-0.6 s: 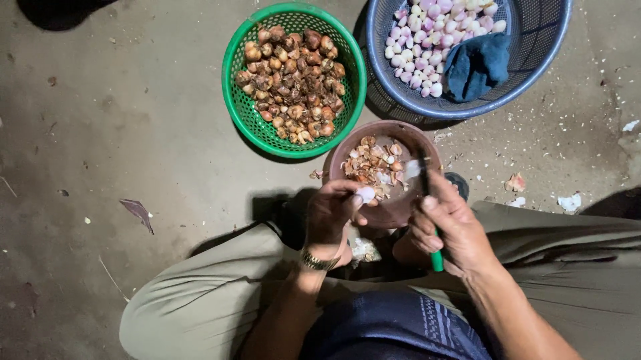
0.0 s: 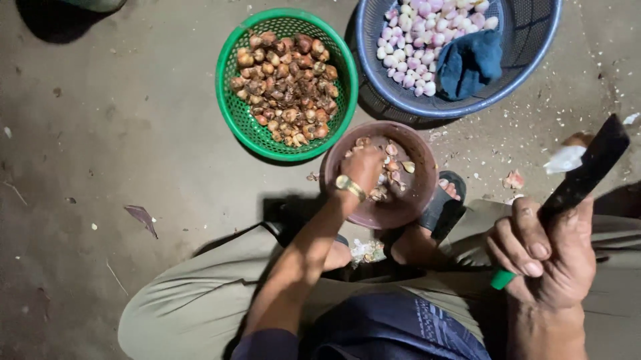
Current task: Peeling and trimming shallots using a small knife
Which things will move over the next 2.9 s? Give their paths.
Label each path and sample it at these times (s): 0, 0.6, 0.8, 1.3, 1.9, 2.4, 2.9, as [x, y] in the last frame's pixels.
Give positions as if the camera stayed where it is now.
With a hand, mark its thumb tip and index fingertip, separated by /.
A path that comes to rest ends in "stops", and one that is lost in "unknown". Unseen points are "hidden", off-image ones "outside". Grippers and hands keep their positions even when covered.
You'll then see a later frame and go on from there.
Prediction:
green-handled knife: [566, 195] [481, 202] [426, 237] [375, 231] [384, 239] [401, 215] [411, 194]
small peeled shallot: [369, 177] [383, 160] [367, 168] [364, 187] [360, 217] [357, 173] hidden
left hand: [377, 159]/[382, 158] [384, 166]/[387, 156] [367, 168]/[370, 157] [357, 216]/[345, 206] [366, 223]/[354, 214] [353, 171]/[355, 167] [302, 122]/[305, 117]
right hand: [569, 208]/[577, 156] [480, 206]/[472, 159] [418, 214]/[411, 176] [382, 251]/[369, 205] [380, 238]/[368, 209] [402, 204]/[392, 185] [389, 221]/[387, 210]

